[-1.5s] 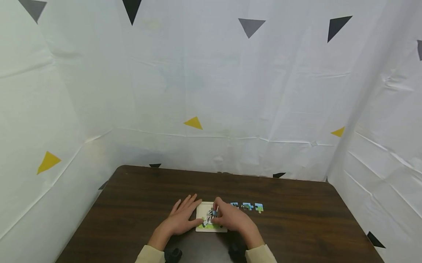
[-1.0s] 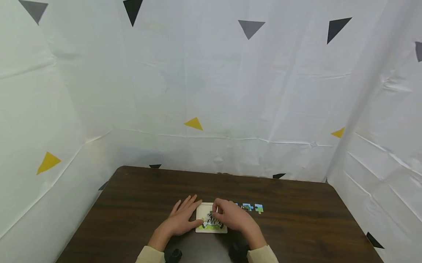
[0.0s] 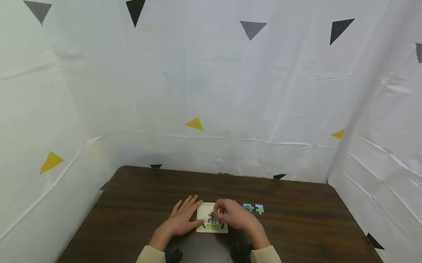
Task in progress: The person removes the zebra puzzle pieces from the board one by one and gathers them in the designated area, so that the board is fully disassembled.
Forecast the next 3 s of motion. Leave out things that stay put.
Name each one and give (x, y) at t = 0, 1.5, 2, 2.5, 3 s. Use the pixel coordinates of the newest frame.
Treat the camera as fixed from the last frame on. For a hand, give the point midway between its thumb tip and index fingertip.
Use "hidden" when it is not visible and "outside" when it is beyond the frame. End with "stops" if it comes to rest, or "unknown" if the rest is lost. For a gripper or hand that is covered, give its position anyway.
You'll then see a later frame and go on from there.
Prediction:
zebra-striped puzzle piece: (212, 217) (247, 219) stops
right hand: (215, 211) (249, 212) stops

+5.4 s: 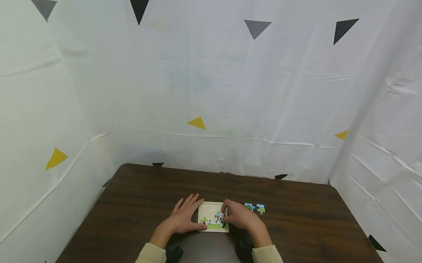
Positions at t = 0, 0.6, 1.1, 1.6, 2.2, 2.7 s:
blue-green puzzle piece with zebra rump: (220, 216) (221, 215) (220, 216) (221, 217) (221, 216) (226, 207)
right hand: (222, 213) (222, 211) (222, 215) (222, 215) (222, 214) (229, 206)

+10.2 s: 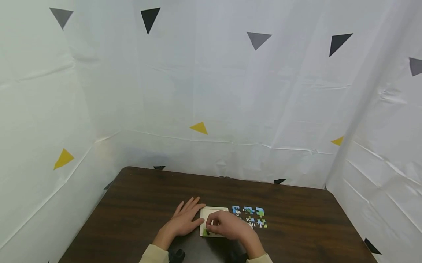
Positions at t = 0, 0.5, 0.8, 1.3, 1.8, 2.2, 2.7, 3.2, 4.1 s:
green corner puzzle piece with foliage: (207, 232) (212, 230) (216, 230) (233, 229) (241, 234) (239, 234) (239, 234) (239, 234) (238, 237)
right hand: (208, 225) (214, 224) (219, 223) (236, 222) (243, 225) (242, 226) (241, 229) (242, 230) (239, 225)

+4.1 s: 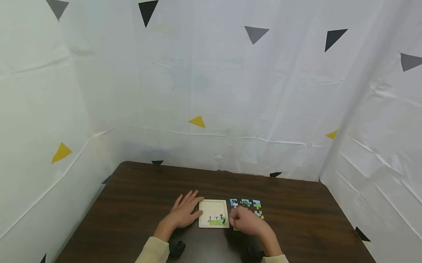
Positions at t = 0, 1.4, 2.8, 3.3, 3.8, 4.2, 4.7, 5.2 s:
green puzzle piece with zebra legs: (214, 221) (213, 221) (213, 221) (213, 221) (213, 223) (216, 222) (222, 218) (239, 221)
right hand: (237, 218) (216, 219) (216, 217) (216, 217) (216, 218) (218, 216) (225, 212) (241, 213)

